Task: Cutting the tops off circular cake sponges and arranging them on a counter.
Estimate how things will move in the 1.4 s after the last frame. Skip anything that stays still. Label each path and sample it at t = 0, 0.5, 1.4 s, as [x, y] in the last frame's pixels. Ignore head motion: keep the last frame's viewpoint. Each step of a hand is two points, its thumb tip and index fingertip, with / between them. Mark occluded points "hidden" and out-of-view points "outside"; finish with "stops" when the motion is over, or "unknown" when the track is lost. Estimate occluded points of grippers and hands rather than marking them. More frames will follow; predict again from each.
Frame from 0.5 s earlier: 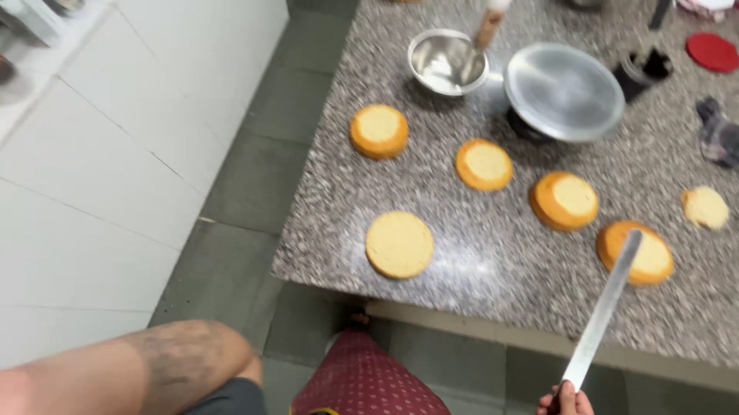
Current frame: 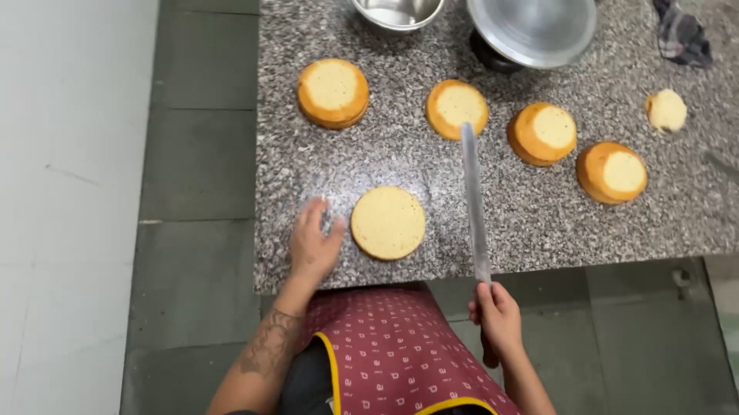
long cake knife with wooden handle: [478, 236] [455, 212] [436, 191]
left hand: [342, 222]/[324, 202] [358, 226]/[346, 204] [343, 217]/[337, 201]
right hand: [482, 285]/[475, 294] [480, 260]/[496, 244] [454, 121]/[494, 101]

